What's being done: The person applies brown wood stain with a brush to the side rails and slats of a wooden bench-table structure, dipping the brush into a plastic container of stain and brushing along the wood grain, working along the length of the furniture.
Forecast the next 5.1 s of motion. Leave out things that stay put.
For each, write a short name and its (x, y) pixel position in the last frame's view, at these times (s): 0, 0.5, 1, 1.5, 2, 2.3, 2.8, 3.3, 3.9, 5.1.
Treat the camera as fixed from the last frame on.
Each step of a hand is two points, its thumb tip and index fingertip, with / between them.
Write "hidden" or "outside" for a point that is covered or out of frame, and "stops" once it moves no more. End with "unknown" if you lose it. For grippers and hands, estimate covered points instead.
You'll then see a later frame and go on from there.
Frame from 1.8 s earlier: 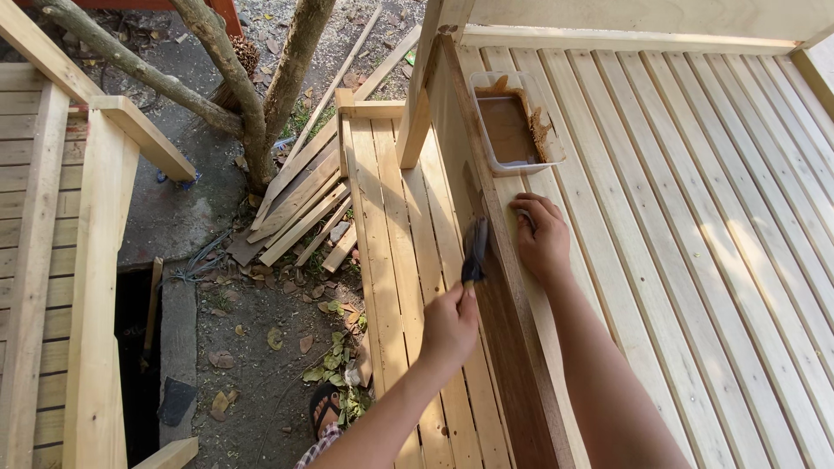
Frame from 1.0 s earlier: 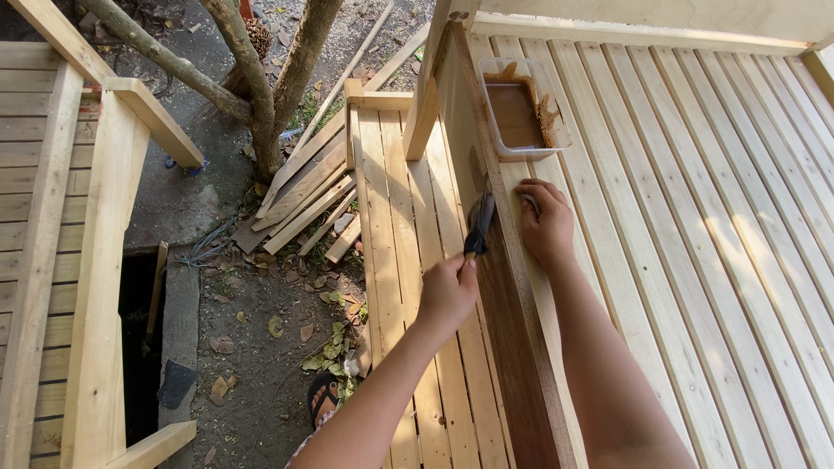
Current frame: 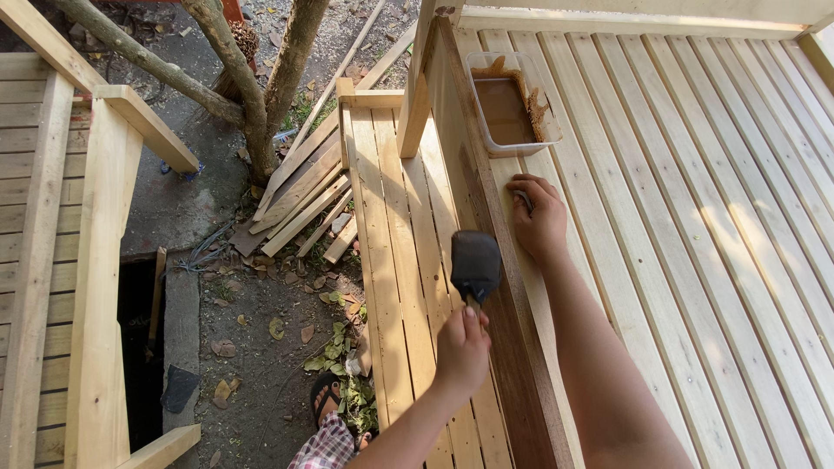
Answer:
black cloth-wrapped stain brush: (474, 268) (466, 227) (473, 238) (467, 263) (474, 265) (458, 206) (454, 214) (466, 263) (462, 237) (466, 214)
left hand: (471, 306)/(486, 329) (466, 259)/(479, 279) (470, 268)/(481, 289) (473, 295)/(478, 313) (473, 309)/(473, 315) (459, 239)/(454, 246) (458, 244)/(457, 257) (460, 295)/(475, 305) (453, 262)/(472, 285) (468, 241)/(473, 256)
right hand: (520, 195)/(511, 185) (521, 196)/(512, 186) (523, 200)/(514, 189) (524, 201)/(515, 191) (524, 201)/(515, 192) (525, 201)/(515, 192) (525, 200)/(517, 192) (523, 201)/(514, 193) (523, 203)/(515, 194) (543, 198)/(535, 190)

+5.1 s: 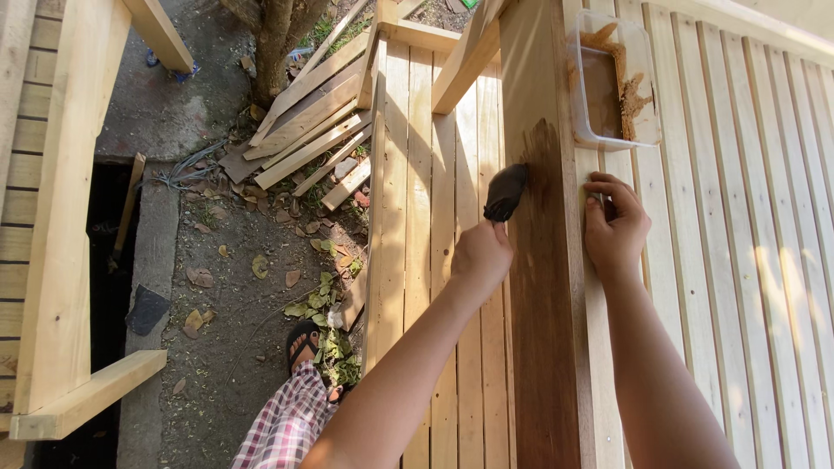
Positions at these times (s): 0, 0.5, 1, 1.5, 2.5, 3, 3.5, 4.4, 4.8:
black cloth-wrapped stain brush: (504, 197) (505, 190) (512, 185) (500, 218) (507, 332) (495, 251) (485, 249) (487, 155) (492, 93)
left hand: (501, 226)/(501, 242) (503, 226)/(493, 238) (509, 214)/(509, 232) (496, 240)/(495, 255) (493, 369)/(494, 375) (486, 282)/(479, 298) (477, 279)/(468, 289) (488, 172)/(482, 201) (491, 109)/(483, 139)
right hand: (596, 198)/(589, 188) (595, 208)/(589, 197) (594, 211)/(587, 200) (589, 211)/(584, 199) (582, 207)/(579, 194) (579, 197)/(576, 184) (572, 194)/(571, 181) (570, 210)/(570, 191) (568, 216)/(566, 198)

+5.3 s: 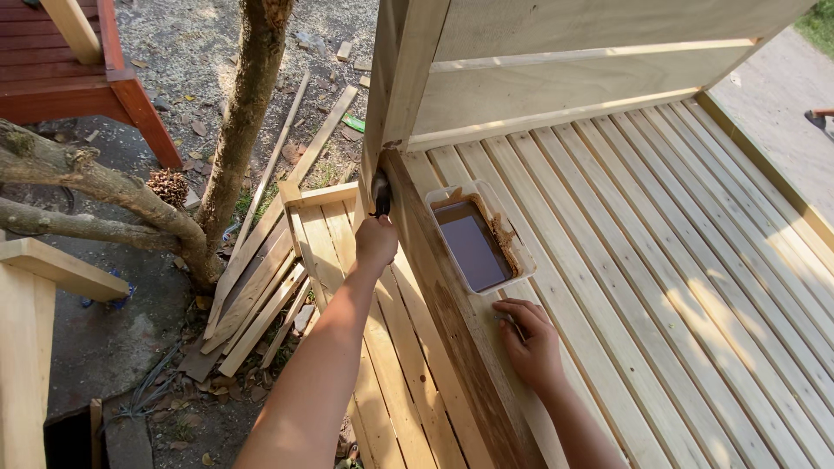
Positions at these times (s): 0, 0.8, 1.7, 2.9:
black cloth-wrapped stain brush: (382, 195) (447, 197) (452, 213) (443, 316)
left hand: (386, 206)/(393, 233) (433, 221)/(416, 223) (436, 246)/(436, 254) (435, 342)/(446, 365)
right hand: (503, 320)/(495, 306) (476, 270)/(468, 261) (476, 267)/(469, 258) (491, 260)/(485, 254)

